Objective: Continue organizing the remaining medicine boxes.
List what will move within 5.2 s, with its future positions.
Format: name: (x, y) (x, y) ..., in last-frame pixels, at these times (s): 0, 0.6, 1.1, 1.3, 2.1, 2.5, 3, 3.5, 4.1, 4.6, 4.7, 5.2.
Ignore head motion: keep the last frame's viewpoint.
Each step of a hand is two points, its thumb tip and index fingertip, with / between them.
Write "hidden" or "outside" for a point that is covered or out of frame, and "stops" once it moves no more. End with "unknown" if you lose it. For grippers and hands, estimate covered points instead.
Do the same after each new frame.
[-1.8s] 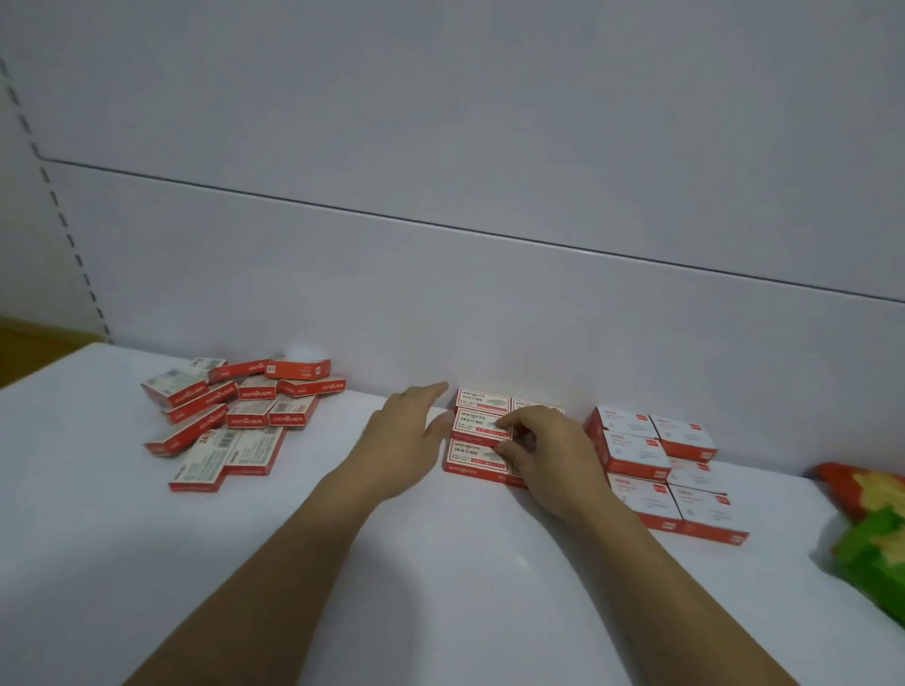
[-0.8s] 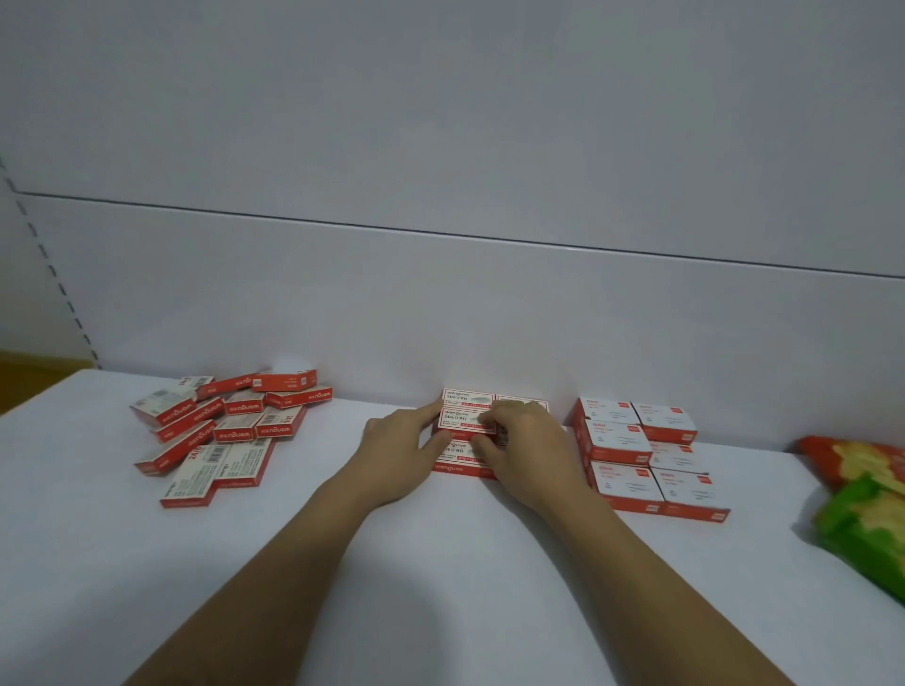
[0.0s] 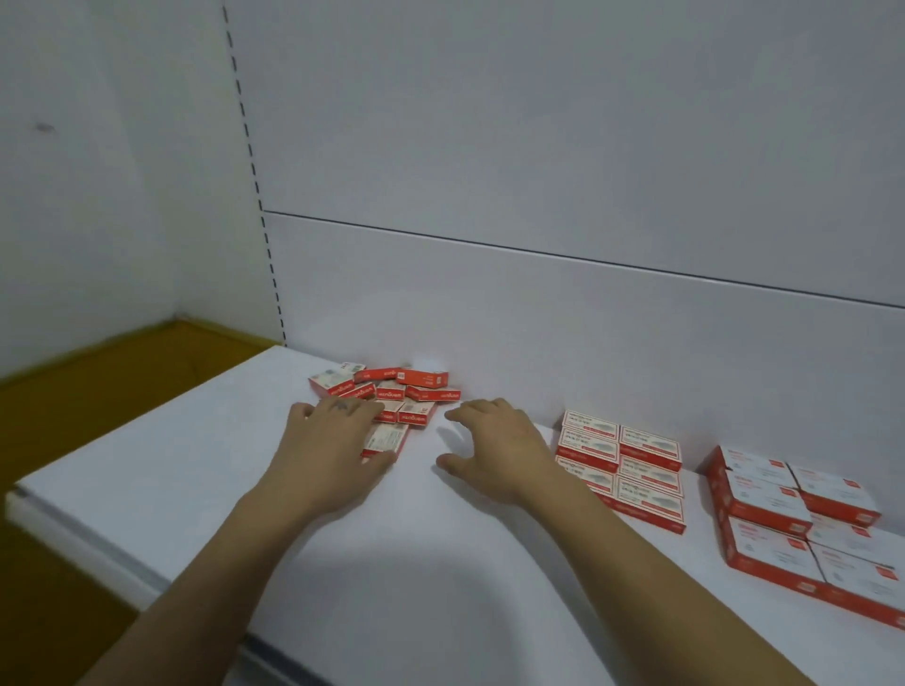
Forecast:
small red and white box: (348, 443) (348, 443) (337, 465) (339, 463) (488, 417) (636, 436) (638, 473) (653, 480) (649, 487) (649, 486) (650, 488) (657, 498)
left hand: (402, 442)/(389, 392) (348, 457)/(329, 407) (360, 478)/(334, 444) (355, 464)/(331, 449) (477, 444)/(482, 393) (624, 465)/(621, 419) (619, 497)/(622, 442) (639, 508)/(635, 457) (664, 523)/(655, 466) (653, 517)/(647, 462) (654, 517)/(648, 462) (646, 504)/(665, 454)
right hand: (436, 454)/(444, 404) (356, 456)/(357, 426) (364, 480)/(334, 455) (372, 480)/(333, 464) (514, 416)/(503, 405) (667, 444)/(667, 422) (670, 480)/(666, 452) (630, 484)/(654, 463) (639, 493)/(659, 471) (697, 499)/(672, 470) (694, 498)/(672, 468) (669, 500)/(667, 486)

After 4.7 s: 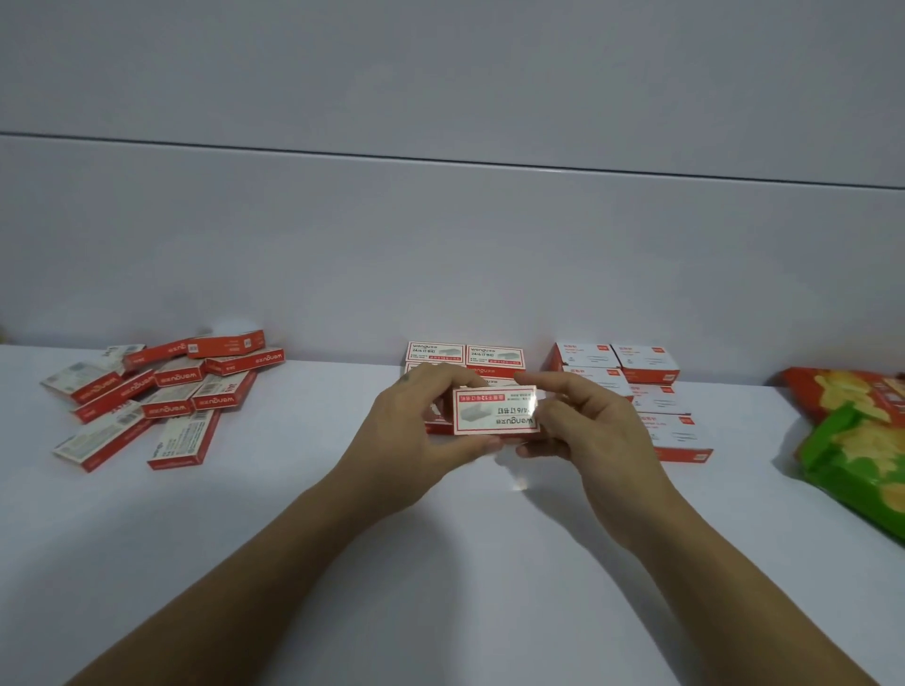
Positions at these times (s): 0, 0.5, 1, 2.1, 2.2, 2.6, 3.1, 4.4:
small red and white box: (495, 410) (501, 419) (514, 404) (480, 363) (489, 356) (495, 383) stops
left hand: (501, 440)/(488, 385) (492, 429)/(502, 372) (520, 465)/(499, 394) (443, 373)/(447, 346) (437, 375)/(439, 351) (438, 400)/(426, 361) (431, 403)/(429, 373) (249, 385)/(227, 356)
right hand: (536, 408)/(513, 383) (513, 418)/(511, 403) (527, 394)/(508, 363) (501, 376)/(498, 339) (507, 365)/(505, 334) (517, 393)/(515, 361) (517, 382)/(507, 371) (307, 397)/(319, 351)

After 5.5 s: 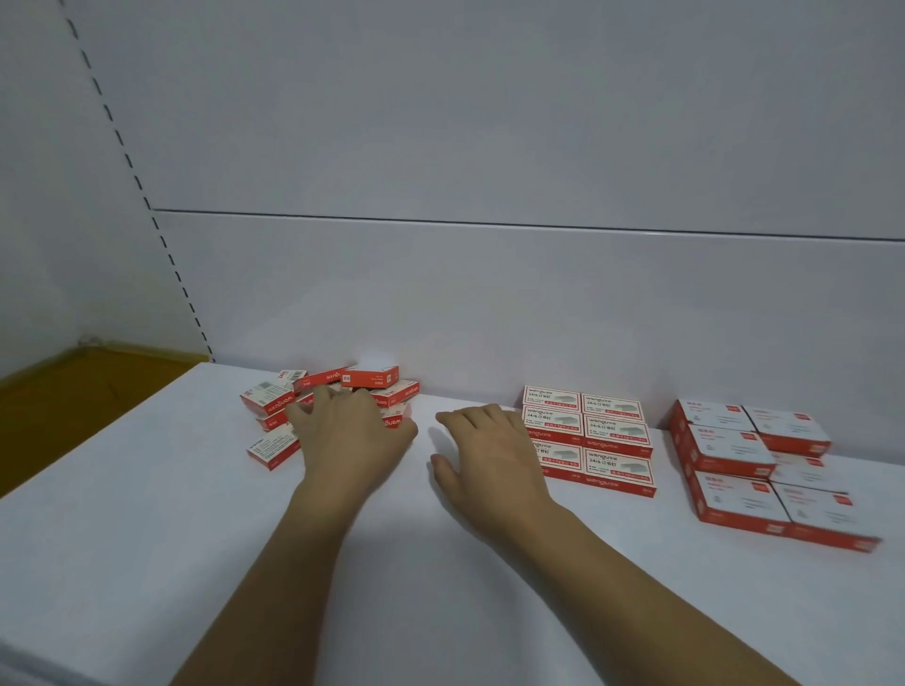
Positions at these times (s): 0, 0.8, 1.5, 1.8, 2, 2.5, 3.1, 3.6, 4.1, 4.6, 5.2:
small red and white box: (394, 414) (461, 409) (573, 421) (617, 439) (606, 446) (603, 449) (617, 454) (613, 442) (615, 440) (602, 431) (591, 458)
left hand: (403, 404)/(375, 412) (461, 411)/(467, 409) (562, 446)/(566, 394) (604, 468)/(604, 418) (598, 475)/(592, 425) (602, 478)/(593, 430) (621, 490)/(615, 428) (604, 471)/(590, 421) (607, 467)/(592, 417) (588, 443)/(587, 386) (581, 436)/(604, 413)
right hand: (435, 467)/(444, 432) (475, 423)/(472, 393) (596, 419)/(584, 395) (640, 442)/(637, 408) (631, 450)/(634, 415) (629, 448)/(631, 418) (574, 466)/(616, 410) (641, 435)/(613, 431) (648, 438)/(631, 412) (642, 440)/(624, 430) (603, 456)/(591, 455)

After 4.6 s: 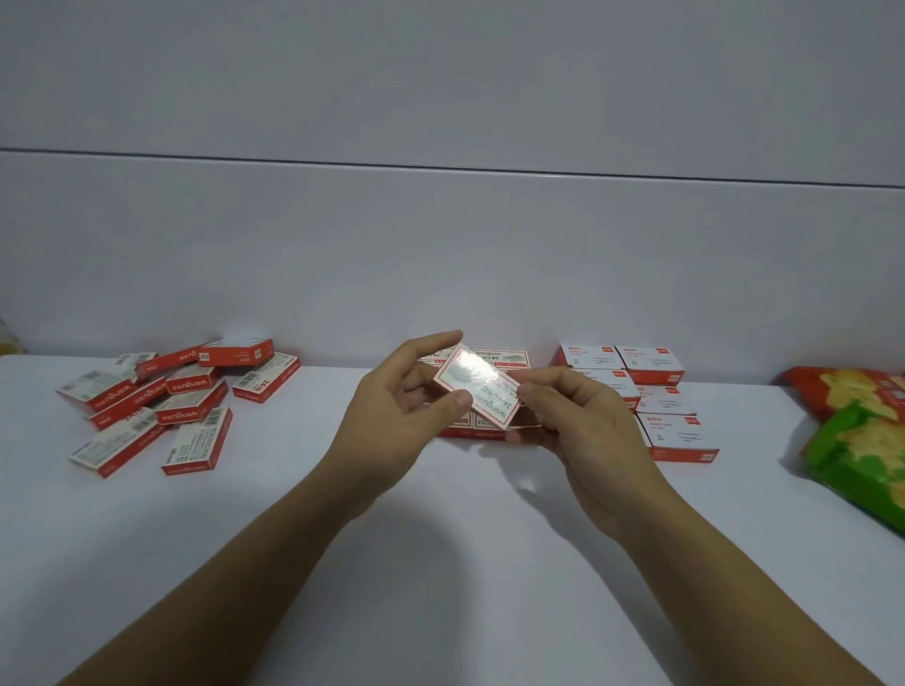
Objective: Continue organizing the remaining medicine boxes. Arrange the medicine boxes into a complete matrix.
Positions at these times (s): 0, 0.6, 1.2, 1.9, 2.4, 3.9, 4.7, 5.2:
small red and white box: (478, 385) (464, 416) (465, 401) (412, 409) (420, 406) (398, 408) stops
small red and white box: (267, 376) (267, 376) (267, 376) (267, 376) (267, 376) (274, 369) (388, 352) (440, 382)
left hand: (468, 399)/(464, 339) (461, 392)/(482, 366) (454, 424)/(452, 366) (428, 419)/(423, 373) (430, 415)/(424, 381) (283, 386)/(246, 361) (379, 369)/(366, 332) (406, 357)/(405, 339)
right hand: (520, 389)/(504, 381) (483, 410)/(473, 410) (491, 411)/(494, 386) (451, 416)/(454, 373) (455, 420)/(458, 387) (351, 408)/(360, 366) (418, 333)/(421, 328) (434, 394)/(416, 354)

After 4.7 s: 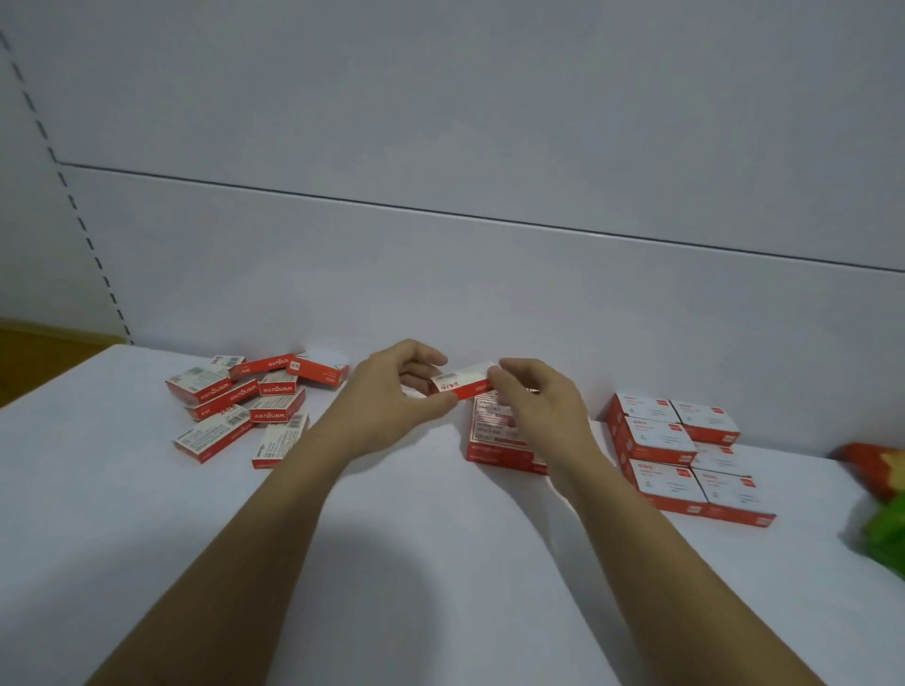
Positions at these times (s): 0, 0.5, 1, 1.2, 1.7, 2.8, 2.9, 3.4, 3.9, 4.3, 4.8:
small red and white box: (464, 380) (514, 414) (552, 415) (559, 428) (558, 423) (565, 436) (559, 437) (553, 426) (557, 416) (569, 423) (595, 392)
left hand: (457, 395)/(447, 360) (485, 387)/(486, 371) (521, 444)/(536, 406) (524, 445)/(542, 413) (537, 462)/(538, 400) (560, 473)/(564, 415) (560, 474)/(558, 413) (548, 455)/(540, 402) (531, 415)/(524, 392) (552, 459)/(558, 396) (559, 415)/(555, 356)
right hand: (494, 367)/(493, 362) (509, 424)/(492, 386) (573, 410)/(568, 400) (574, 428)/(571, 393) (578, 429)/(582, 400) (520, 448)/(555, 415) (524, 448)/(553, 411) (575, 430)/(565, 401) (553, 441)/(563, 401) (588, 416)/(568, 393) (621, 390)/(618, 360)

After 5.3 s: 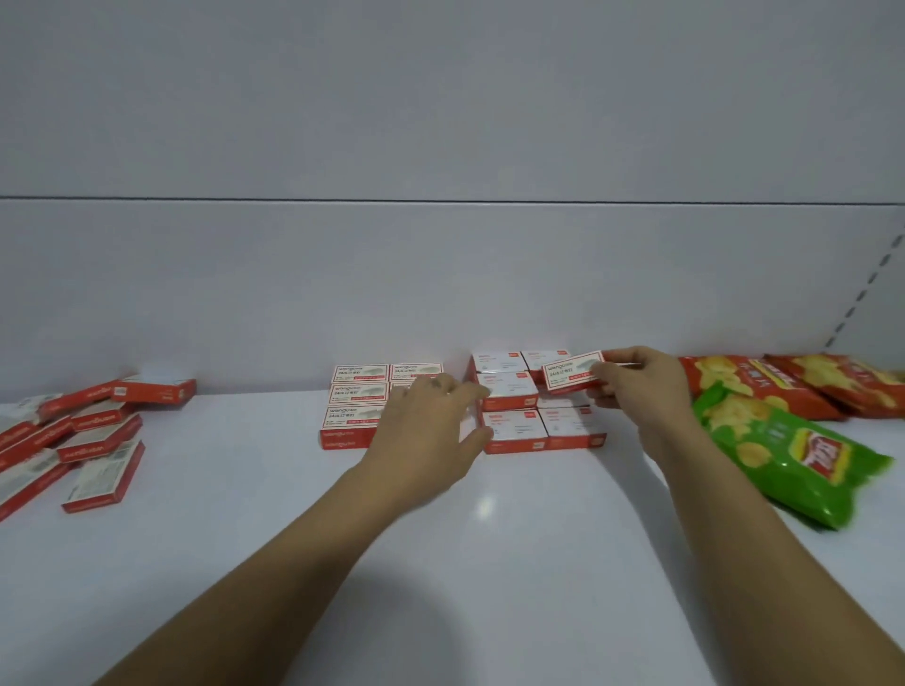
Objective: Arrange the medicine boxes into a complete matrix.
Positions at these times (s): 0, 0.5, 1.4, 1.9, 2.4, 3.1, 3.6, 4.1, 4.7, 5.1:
small red and white box: (574, 371) (562, 385) (424, 398) (414, 412) (397, 415) (397, 415) (397, 415) (397, 415) hidden hidden
small red and white box: (105, 475) (105, 475) (105, 475) (105, 475) (105, 475) (105, 475) (96, 470) (168, 432) (391, 382) (397, 412)
left hand: (492, 418)/(489, 378) (512, 414)/(511, 376) (362, 439)/(355, 402) (365, 425)/(357, 414) (300, 440)/(293, 394) (51, 485)/(41, 435) (16, 493)/(20, 438) (132, 481)/(122, 400) (374, 409)/(373, 367) (381, 439)/(375, 392)
right hand: (595, 368)/(598, 361) (582, 374)/(580, 378) (444, 384)/(456, 395) (418, 409)/(433, 416) (377, 418)/(408, 400) (82, 490)/(127, 442) (37, 515)/(70, 455) (95, 478)/(160, 413) (414, 383)/(412, 364) (418, 411)/(412, 388)

